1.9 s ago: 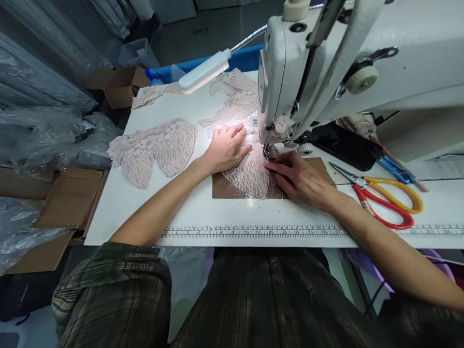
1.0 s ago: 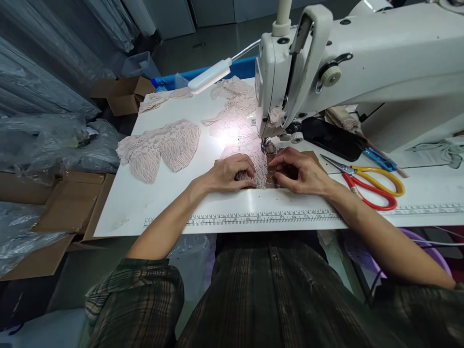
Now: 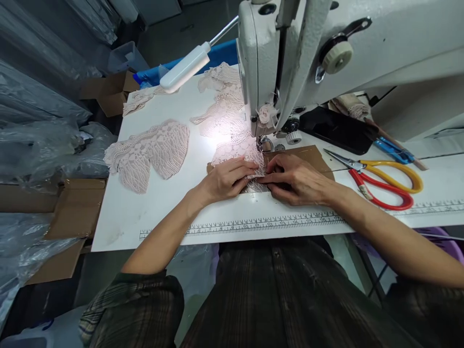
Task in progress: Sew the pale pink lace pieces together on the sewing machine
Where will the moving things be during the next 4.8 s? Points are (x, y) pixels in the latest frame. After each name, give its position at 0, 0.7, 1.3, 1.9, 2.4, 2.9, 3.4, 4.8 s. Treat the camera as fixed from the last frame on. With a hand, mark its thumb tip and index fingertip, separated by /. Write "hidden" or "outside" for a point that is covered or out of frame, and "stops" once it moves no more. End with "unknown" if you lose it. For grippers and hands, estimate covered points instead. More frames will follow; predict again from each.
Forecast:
pale pink lace piece: (241, 157) (243, 156) (242, 157) (240, 153) (236, 149) (237, 145) (237, 144) (234, 141)
left hand: (252, 179)/(255, 178) (254, 186)/(255, 187) (254, 186)/(257, 188) (255, 180)/(256, 183) (258, 173)/(258, 174) (257, 167)/(257, 170) (256, 169)/(256, 169) (253, 172)/(257, 166)
right hand: (271, 188)/(257, 186) (275, 172)/(258, 164) (276, 172)/(260, 167) (272, 170)/(262, 162) (269, 170)/(259, 161) (284, 158)/(272, 152) (275, 169)/(259, 162) (272, 167)/(259, 158)

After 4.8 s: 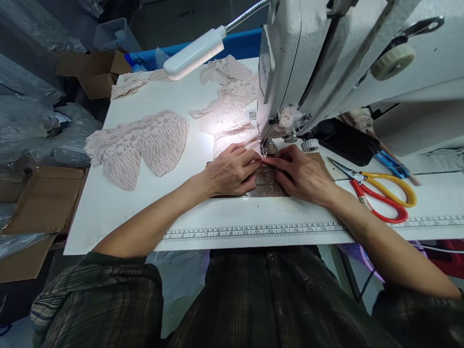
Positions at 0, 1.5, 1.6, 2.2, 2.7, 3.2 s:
left hand: (255, 176)/(260, 169) (253, 169)/(262, 155) (253, 167)/(262, 148) (247, 176)/(247, 163) (201, 314)/(211, 307) (240, 335)/(223, 326)
right hand: (275, 172)/(261, 161) (279, 162)/(282, 161) unknown

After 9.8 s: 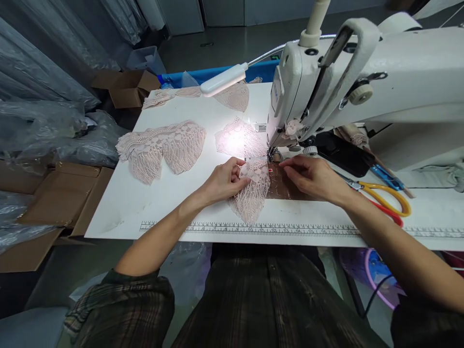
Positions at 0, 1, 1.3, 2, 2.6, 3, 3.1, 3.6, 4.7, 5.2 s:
pale pink lace piece: (267, 186) (249, 189) (250, 189) (249, 189) (250, 193) (254, 190) (254, 188) (255, 186) (258, 184) (260, 176)
right hand: (280, 173)/(275, 172) (276, 181)/(263, 172) (276, 183)/(263, 175) (276, 191)/(261, 187) (275, 190)/(261, 187) (278, 186)/(264, 183) (279, 185)/(265, 180) (278, 184)/(264, 180) (279, 182)/(267, 176) (277, 175)/(268, 166)

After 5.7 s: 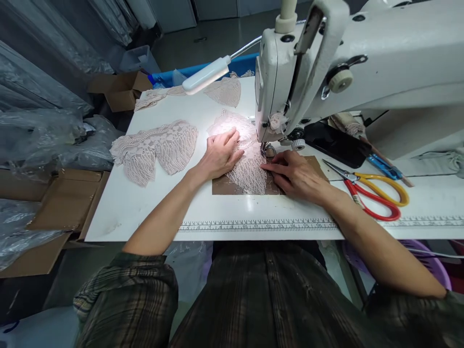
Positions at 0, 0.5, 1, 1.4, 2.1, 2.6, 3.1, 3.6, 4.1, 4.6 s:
pale pink lace piece: (248, 165) (249, 164) (247, 163) (248, 161) (248, 161) (247, 159) (246, 154) (247, 150) stops
left hand: (241, 151)/(241, 137) (256, 191)/(254, 189) (256, 186)/(257, 184) (257, 184)/(259, 186) (258, 185)/(260, 188) (259, 181)/(259, 184) (259, 173)/(261, 173) (258, 170)/(261, 169) (258, 165)/(257, 168) (260, 171)/(259, 173)
right hand: (274, 174)/(261, 166) (287, 175)/(273, 169) (265, 185)/(264, 188) (277, 164)/(267, 162) (278, 174)/(262, 172) (276, 174)/(264, 168) (273, 173)/(263, 163) (282, 166)/(269, 158) (281, 166)/(269, 154) (276, 173)/(262, 167)

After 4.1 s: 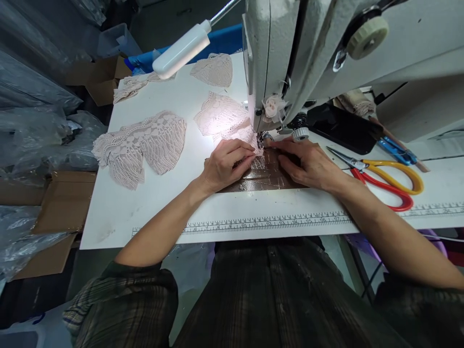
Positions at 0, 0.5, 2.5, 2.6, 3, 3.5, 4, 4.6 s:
pale pink lace piece: (219, 114) (219, 114) (219, 114) (219, 114) (219, 114) (216, 103) (195, 97) (195, 97)
pale pink lace piece: (243, 139) (243, 141) (237, 130) (237, 130) (242, 137) (232, 130) stops
left hand: (254, 159)/(253, 162) (258, 165)/(257, 167) (253, 165)/(260, 151) (252, 163)/(259, 150) (249, 152)/(254, 137) (224, 104)/(224, 121) (204, 131)/(201, 113) (152, 146)/(157, 156)
right hand: (280, 158)/(266, 145) (275, 166)/(259, 160) (278, 144)/(276, 151) (277, 149)/(276, 149) (280, 151)/(276, 146) (278, 157)/(275, 146) stops

